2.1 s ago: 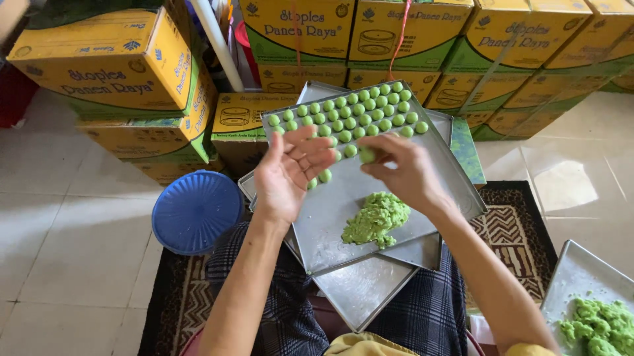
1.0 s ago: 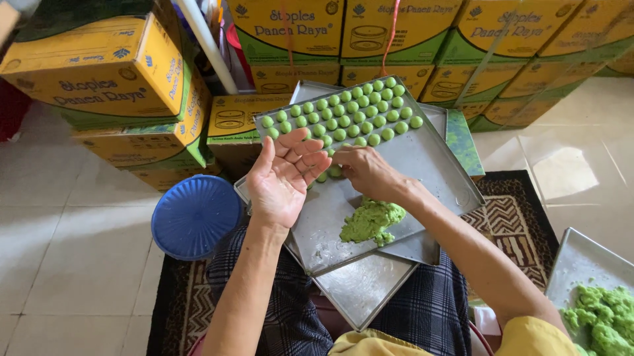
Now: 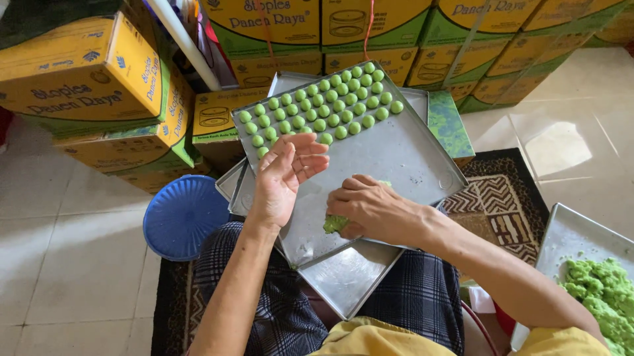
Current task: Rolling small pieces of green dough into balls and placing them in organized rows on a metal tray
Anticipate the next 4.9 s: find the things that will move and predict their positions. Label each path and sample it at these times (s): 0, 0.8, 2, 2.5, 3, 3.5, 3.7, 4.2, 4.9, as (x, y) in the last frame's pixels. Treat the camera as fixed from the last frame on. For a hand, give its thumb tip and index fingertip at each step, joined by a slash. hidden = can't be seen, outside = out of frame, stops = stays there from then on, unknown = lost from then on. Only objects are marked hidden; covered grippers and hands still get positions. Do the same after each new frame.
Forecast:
lump of green dough: (349, 214) (378, 189) (404, 184) (397, 191) (361, 195) (362, 195) (379, 193) (378, 189) (386, 197)
left hand: (290, 144)/(311, 135) (298, 146)/(316, 139) (403, 194)/(401, 193) (394, 192)/(398, 185) (356, 166)/(369, 162) (350, 166)/(363, 159) (366, 186)/(372, 160) (364, 175)/(371, 178) (367, 179)/(374, 173)
right hand: (339, 236)/(334, 216) (390, 182)/(375, 159) (417, 168)/(415, 154) (417, 167)/(421, 150) (364, 228)/(355, 215) (369, 195)/(366, 180) (371, 175)/(372, 161) (364, 187)/(362, 164) (374, 178)/(370, 178)

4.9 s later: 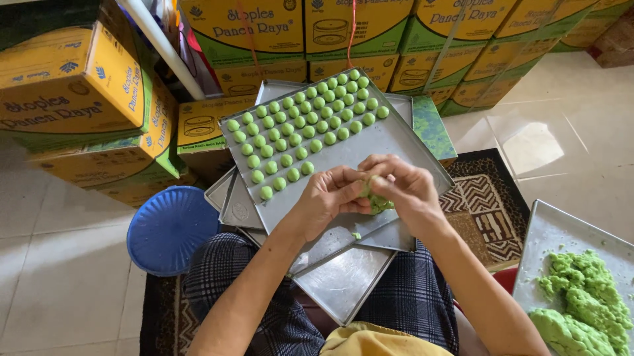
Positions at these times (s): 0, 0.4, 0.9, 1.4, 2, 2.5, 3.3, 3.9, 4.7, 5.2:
small piece of green dough: (365, 188) (360, 177) (365, 183) (364, 189) (354, 181) (354, 184) (332, 189) (313, 192) (304, 207) (319, 191)
left hand: (359, 184)/(366, 178) (359, 181)/(369, 164) (356, 180)/(371, 175) (360, 184)/(369, 180) (342, 168)/(360, 167) (344, 172)/(350, 172) (267, 144)/(320, 126) (268, 144)/(325, 127) (262, 141)/(319, 123) (281, 148)/(333, 133)
right hand: (367, 183)/(363, 183) (372, 196)/(368, 188) (361, 192)/(361, 169) (365, 187)/(367, 178) (378, 191)/(375, 192) (351, 196)/(351, 169) (329, 275)/(297, 212) (319, 238)/(310, 178) (322, 264)/(298, 213) (319, 210)/(313, 176)

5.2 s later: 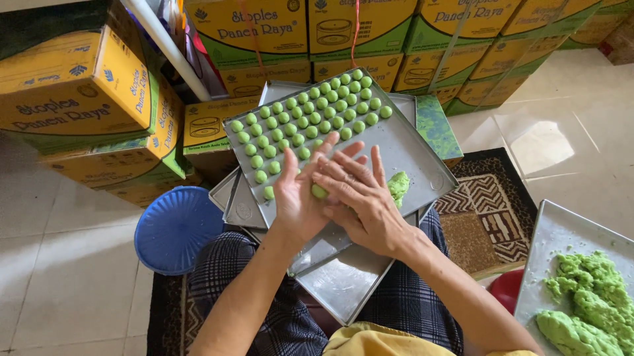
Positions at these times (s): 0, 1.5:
small piece of green dough: (320, 190) (347, 176)
left hand: (282, 147)/(333, 133) (313, 149)/(359, 150)
right hand: (320, 208)/(314, 175) (339, 184)/(343, 162)

